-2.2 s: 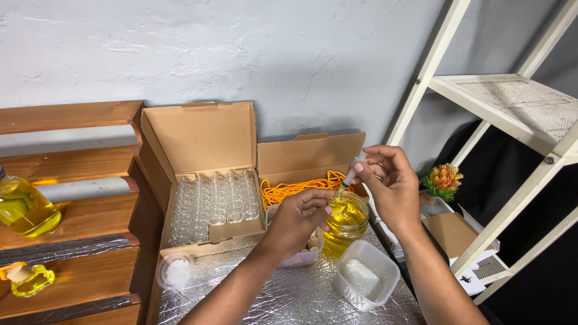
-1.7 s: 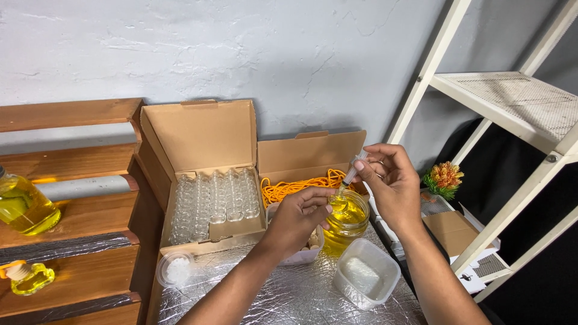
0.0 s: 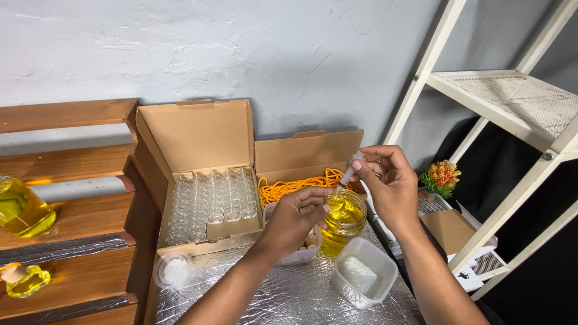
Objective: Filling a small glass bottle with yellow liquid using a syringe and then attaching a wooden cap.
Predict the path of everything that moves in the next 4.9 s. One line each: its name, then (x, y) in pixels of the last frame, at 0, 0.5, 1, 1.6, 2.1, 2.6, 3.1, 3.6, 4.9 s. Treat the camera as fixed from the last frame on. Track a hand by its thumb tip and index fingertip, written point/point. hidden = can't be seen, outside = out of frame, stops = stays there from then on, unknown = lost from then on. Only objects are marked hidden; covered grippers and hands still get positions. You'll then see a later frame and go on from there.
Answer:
clear plastic syringe: (350, 172) (351, 172) (351, 172) (359, 170) (351, 182) (344, 190) stops
right hand: (355, 165)/(363, 149) (357, 166)/(364, 150) (356, 166)/(364, 150) (365, 164)/(376, 147) (353, 174)/(359, 156) (339, 188)/(338, 179) (341, 192)/(339, 186) stops

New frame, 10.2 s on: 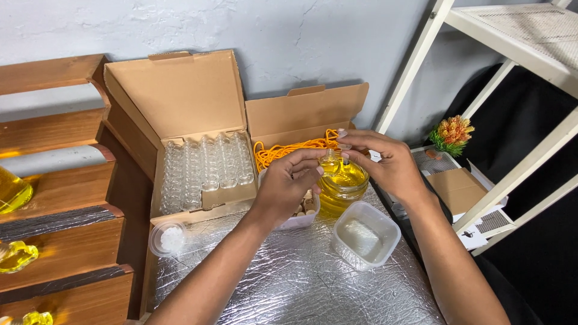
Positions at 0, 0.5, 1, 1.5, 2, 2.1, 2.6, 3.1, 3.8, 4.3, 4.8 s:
clear plastic syringe: (344, 153) (345, 152) (344, 152) (345, 152) (345, 151) (344, 151) (345, 150) (345, 151) (351, 144) stops
right hand: (340, 155)/(335, 138) (341, 155)/(335, 137) (341, 155)/(335, 137) (342, 155)/(335, 137) (342, 155)/(336, 136) (341, 155)/(335, 136) (342, 155)/(336, 135) (342, 155)/(336, 135) (350, 145)/(351, 124) stops

